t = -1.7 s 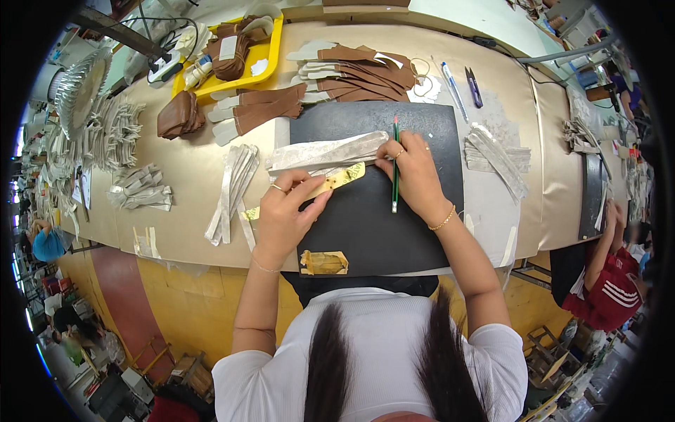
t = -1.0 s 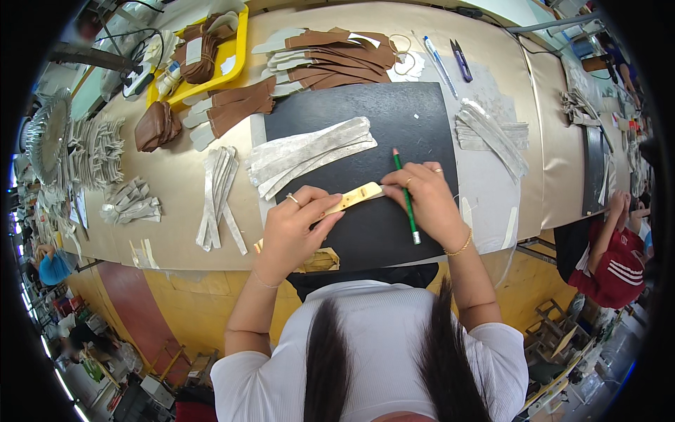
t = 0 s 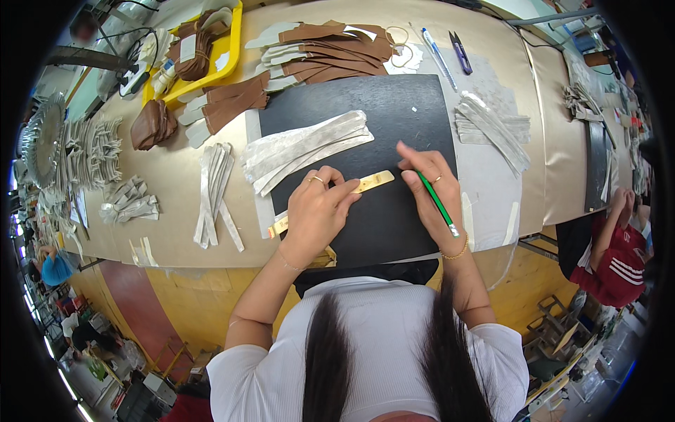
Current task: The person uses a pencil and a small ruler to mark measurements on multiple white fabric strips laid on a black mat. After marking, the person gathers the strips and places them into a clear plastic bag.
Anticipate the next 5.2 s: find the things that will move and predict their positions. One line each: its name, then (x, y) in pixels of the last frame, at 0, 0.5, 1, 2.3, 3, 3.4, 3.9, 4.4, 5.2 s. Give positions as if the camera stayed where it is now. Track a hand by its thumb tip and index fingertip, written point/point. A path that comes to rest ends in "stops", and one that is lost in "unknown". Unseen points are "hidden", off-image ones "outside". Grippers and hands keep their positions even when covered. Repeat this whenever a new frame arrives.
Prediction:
green pencil: (432, 194) (412, 187) (393, 193) (418, 167) (389, 184) (424, 182) (435, 187) (392, 199) (380, 128)
small yellow ruler: (330, 197) (322, 200) (322, 202) (312, 236) (309, 224) (319, 206) (320, 206) (319, 206) (327, 223)
white fabric strip: hidden hidden hidden (349, 162) (328, 203) hidden hidden hidden hidden
left hand: (357, 197)/(357, 182) (356, 194)/(351, 183) (356, 192)/(354, 189) (337, 241)/(331, 228) (336, 232)/(330, 218) (345, 210)/(340, 199) (346, 211)/(341, 198) (348, 207)/(344, 200) (355, 226)/(352, 215)
right hand: (402, 172)/(399, 150) (378, 183)/(377, 179) (361, 187)/(369, 185) (414, 166)/(406, 163) (378, 185)/(381, 183) (397, 181)/(411, 175) (398, 177)/(400, 165) (358, 192)/(364, 196) (365, 128)/(356, 112)

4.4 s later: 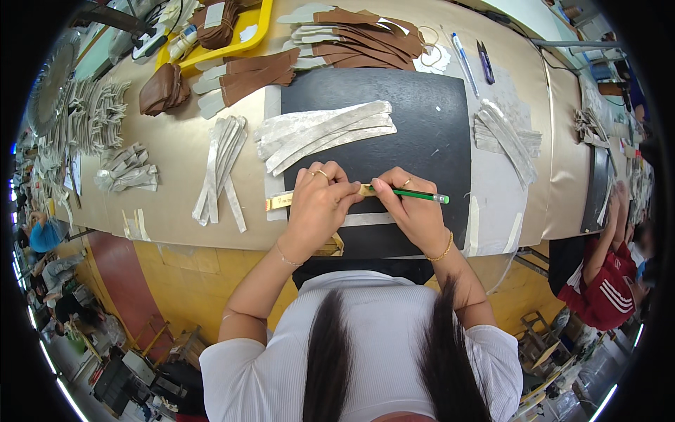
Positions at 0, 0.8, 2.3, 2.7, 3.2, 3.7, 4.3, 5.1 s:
green pencil: (407, 193) (404, 122) hidden (446, 194) (430, 198) (402, 187) (401, 133) (425, 179)
small yellow ruler: (330, 193) (337, 211) (332, 191) (331, 190) (331, 189) (330, 190) (335, 203) (307, 199)
left hand: (360, 197)/(357, 189) (364, 217)/(363, 206) (359, 194)/(356, 184) (359, 194)/(357, 183) (358, 193)/(357, 182) (359, 191)/(359, 185) (364, 205)/(361, 198) (327, 202)/(323, 188)
right hand: (375, 183)/(380, 187) (388, 119)/(383, 102) unknown

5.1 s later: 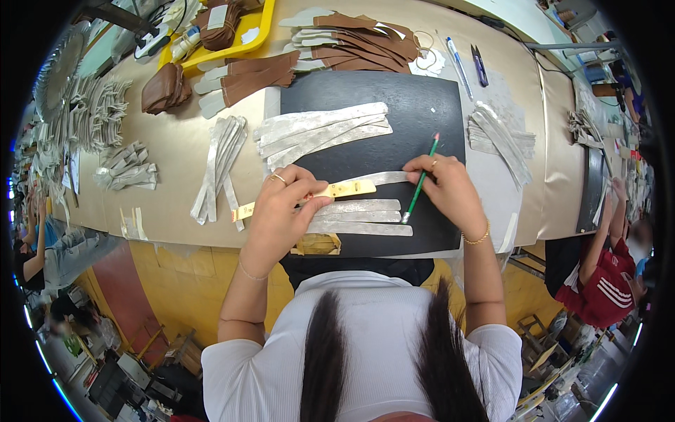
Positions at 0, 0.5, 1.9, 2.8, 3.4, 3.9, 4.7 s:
green pencil: (421, 179) (447, 181) (404, 184) (393, 115) (417, 177) (427, 178) (445, 185)
small yellow ruler: (305, 197) (335, 189) (337, 190) (325, 192) (291, 171) (324, 181) (339, 180)
white fabric strip: (361, 180) (340, 184) hidden (347, 201) stops
white fabric strip: hidden hidden hidden hidden (345, 161) (353, 187) (353, 187)
left hand: (325, 200)/(321, 187) (362, 193)/(360, 183) (364, 188)/(363, 184) (347, 195)/(342, 183) (307, 173)/(299, 159) (348, 185)/(345, 174) (364, 188)/(363, 177)
right hand: (406, 176)/(406, 170) (433, 172)/(434, 161) (372, 180)/(381, 184) (371, 114)/(377, 99) (396, 169)/(402, 164) (408, 176)/(412, 159) (430, 175)/(432, 160)

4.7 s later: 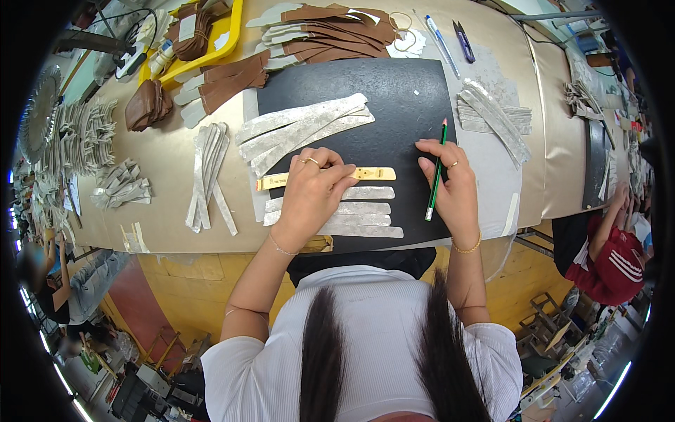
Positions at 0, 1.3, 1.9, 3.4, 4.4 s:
green pencil: (437, 170) (412, 159) (382, 104) (425, 162) (388, 152)
left hand: (352, 181)/(350, 170) (357, 181)/(354, 174) (361, 188)/(355, 178) (344, 173)/(339, 162) (347, 170)/(343, 161)
right hand: (420, 161)/(420, 145) (375, 146)/(372, 138) (373, 107)/(373, 98) (410, 152)/(412, 142) (353, 154)/(361, 157)

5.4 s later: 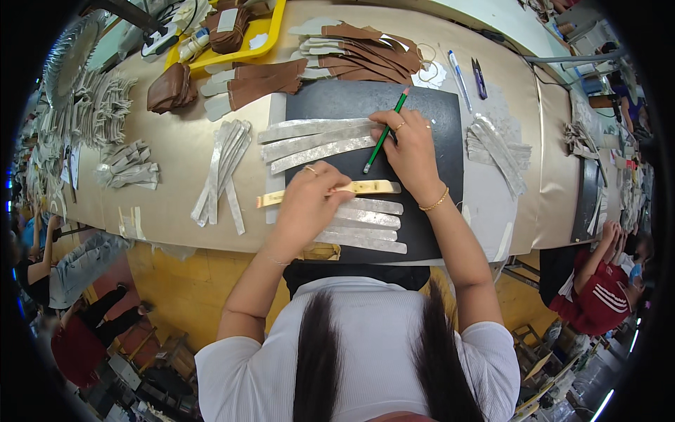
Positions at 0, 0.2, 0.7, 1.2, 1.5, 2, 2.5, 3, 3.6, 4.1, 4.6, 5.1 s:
green pencil: (386, 131) (395, 138) (402, 165) (435, 170) (435, 171) (437, 173) (419, 167) (396, 158) (393, 117) (407, 145) (399, 152) (430, 167)
small yellow ruler: (328, 190) (284, 177) (312, 168) (328, 162) (329, 162) (328, 163) (327, 164) (327, 165) (332, 179) (289, 189) (302, 172) (322, 170)
white fabric strip: hidden (324, 136) (334, 164) hidden hidden hidden hidden hidden hidden (341, 180) stops
white fabric strip: hidden hidden hidden hidden hidden hidden hidden hidden hidden (337, 150) (332, 163) hidden
left hand: (347, 194)/(343, 184) (305, 176)/(297, 166) (336, 171)/(332, 159) (353, 169)/(351, 157) (352, 169)/(350, 157) (354, 169)/(352, 159) (356, 170)/(354, 160) (358, 169)/(355, 162) (358, 180)/(354, 172) (316, 193)/(311, 181) (323, 177)/(318, 163) (347, 174)/(343, 159)
right hand: (377, 130)/(375, 118) (383, 138)/(381, 128) (394, 160)/(395, 150) (423, 159)/(426, 149) (422, 160)/(425, 152) (425, 156)/(423, 149) (386, 154)/(385, 147) (366, 156)/(373, 158) (376, 120)/(386, 115) (391, 148)/(401, 146) (384, 155)/(392, 150) (414, 163)/(423, 157)

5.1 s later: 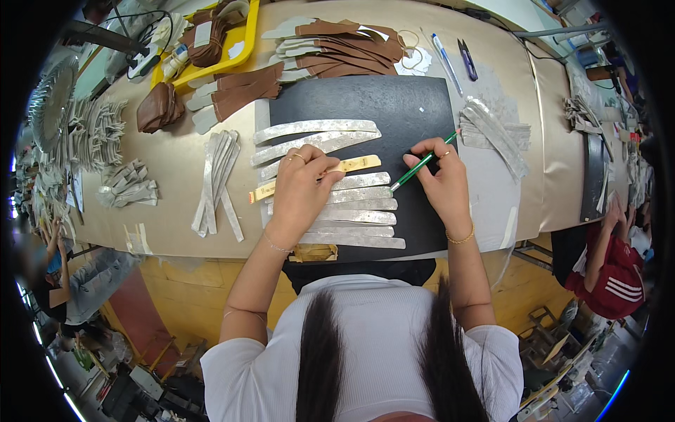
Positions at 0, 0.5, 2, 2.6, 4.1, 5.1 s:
green pencil: (425, 160) (434, 166) (384, 148) (379, 145) (422, 126) (448, 128)
small yellow ruler: (314, 174) (316, 172) (315, 173) (314, 173) (316, 158) (320, 158)
left hand: (340, 176)/(334, 161) (341, 174)/(336, 164) (345, 172)/(340, 162) (344, 172)/(340, 163) (340, 160)/(335, 147) (346, 158)/(342, 150)
right hand: (407, 158)/(416, 151) (418, 146)/(413, 137) (348, 155)/(354, 156) (350, 152)/(355, 152) (399, 121)/(415, 121) (414, 116)/(407, 110)

